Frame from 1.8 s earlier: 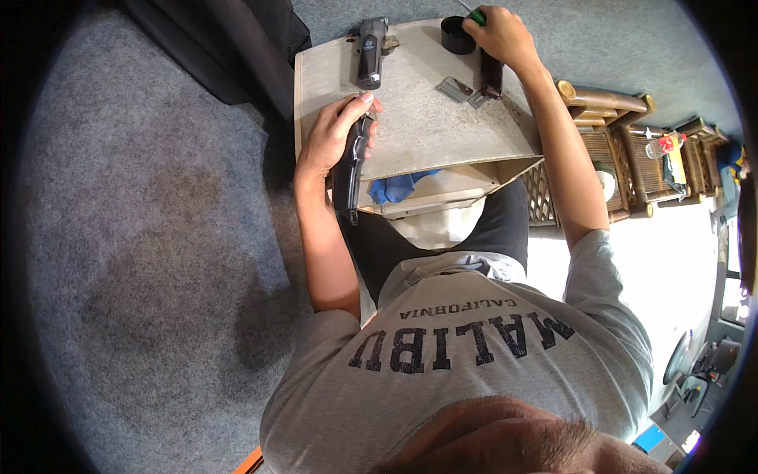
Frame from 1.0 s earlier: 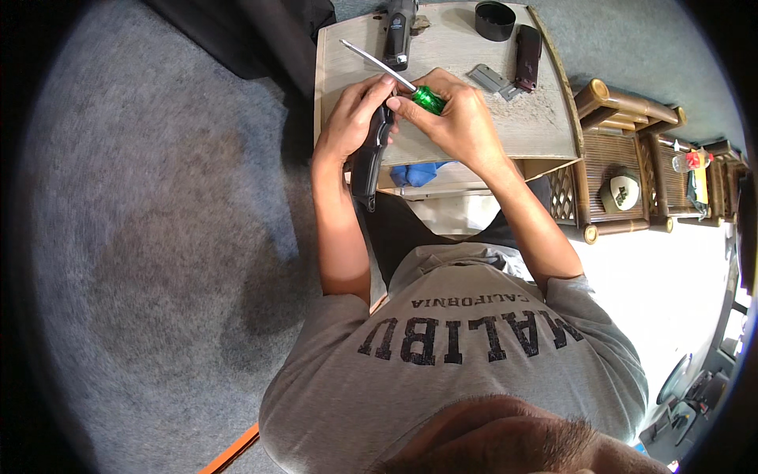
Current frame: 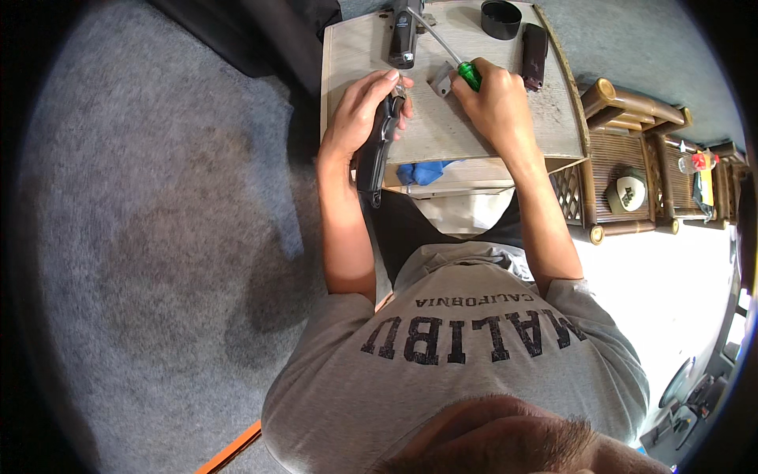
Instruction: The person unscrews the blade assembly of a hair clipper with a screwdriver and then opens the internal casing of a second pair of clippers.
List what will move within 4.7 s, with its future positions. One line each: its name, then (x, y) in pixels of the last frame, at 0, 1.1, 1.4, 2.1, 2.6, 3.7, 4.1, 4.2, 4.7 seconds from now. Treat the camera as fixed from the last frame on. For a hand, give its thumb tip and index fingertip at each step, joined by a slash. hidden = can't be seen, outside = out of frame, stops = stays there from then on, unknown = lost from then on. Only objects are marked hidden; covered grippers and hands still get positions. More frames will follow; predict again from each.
black hair clipper: (377, 145) (376, 144) (378, 146) (379, 143) (379, 145) (399, 122) (407, 118) (410, 114) (379, 139)
green-handled screwdriver: (462, 64) (426, 84) (427, 83) (467, 65) (458, 68) (437, 113) (429, 123) (431, 116) (441, 86)
left hand: (393, 73)/(410, 86) (380, 77)/(402, 89) (393, 80)/(407, 94) (391, 79)/(410, 93) (391, 80)/(411, 94) (340, 62)/(387, 60) (339, 73)/(392, 64) (360, 71)/(406, 73) (345, 76)/(395, 81)
right hand: (455, 77)/(470, 78) (401, 94)/(417, 99) (409, 93)/(419, 103) (446, 76)/(455, 80) (452, 84)/(465, 75) (415, 132)/(437, 122) (416, 156)/(440, 136) (418, 147)/(439, 128) (434, 98)/(444, 87)

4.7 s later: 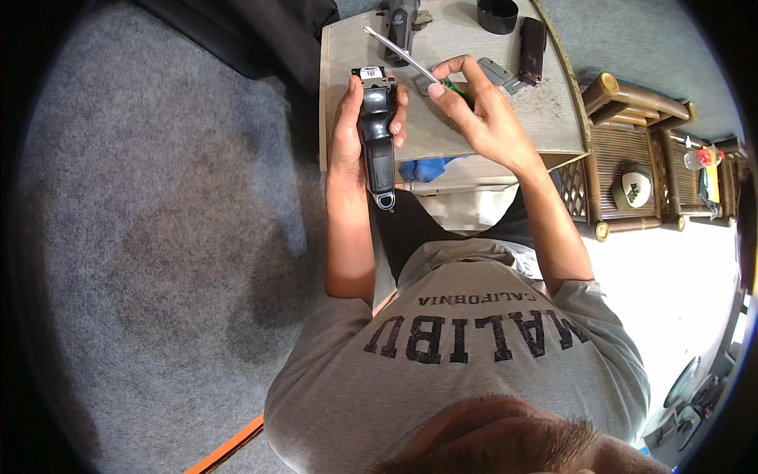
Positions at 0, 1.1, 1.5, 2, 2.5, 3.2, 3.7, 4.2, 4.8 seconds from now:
black hair clipper: (378, 136) (366, 140) (369, 141) (371, 146) (371, 148) stops
green-handled screwdriver: (439, 82) (473, 106) (472, 106) (478, 113) (477, 114) (475, 119) stops
left hand: (342, 74)/(393, 78) (347, 78)/(385, 82) (360, 80)/(388, 80) (377, 92)/(396, 90) (389, 94)/(394, 95) (382, 99)/(391, 100) stops
right hand: (432, 94)/(443, 84) (482, 117)/(475, 101) (481, 117)/(474, 104) (483, 116)/(479, 106) (480, 124)/(478, 100) (477, 131)/(487, 122) (478, 121)/(497, 127) (471, 132)/(496, 118) (469, 137)/(488, 117)

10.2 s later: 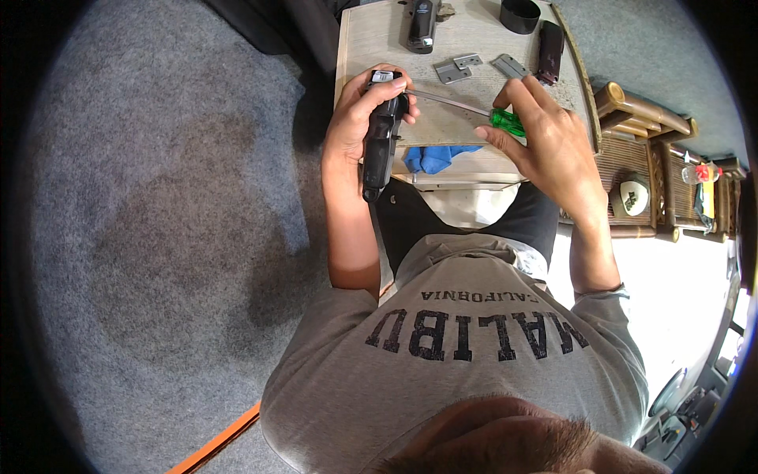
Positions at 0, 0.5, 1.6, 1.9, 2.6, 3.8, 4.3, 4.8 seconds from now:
green-handled screwdriver: (490, 116) (493, 116) (490, 111) (490, 114) (466, 215) (396, 195) (405, 187) (481, 225)
right hand: (492, 122)/(505, 109) (488, 125)/(505, 116) (495, 130)/(511, 115) (494, 131)/(506, 113) (450, 222)/(465, 220) (394, 205)/(397, 196) (403, 206)/(399, 206) (478, 243)/(484, 230)

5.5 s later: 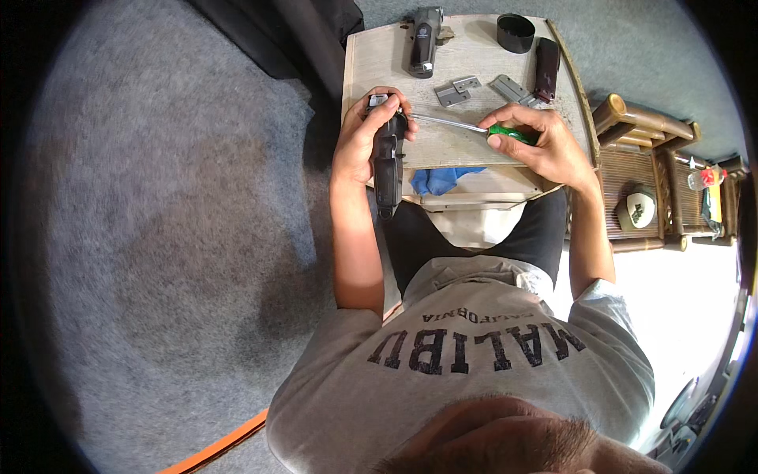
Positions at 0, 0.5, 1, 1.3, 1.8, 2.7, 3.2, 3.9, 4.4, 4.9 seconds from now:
left hand: (393, 100)/(401, 102) (402, 107)/(406, 107) (404, 101)/(409, 108) (410, 98)/(413, 104) (411, 102)/(415, 105) (413, 95)/(417, 94) (410, 91)/(414, 86) (414, 104)/(412, 95) stops
right hand: (491, 145)/(487, 130) (491, 144)/(485, 129) (503, 129)/(491, 119) (505, 137)/(492, 111) (499, 134)/(492, 113) (495, 133)/(494, 98) stops

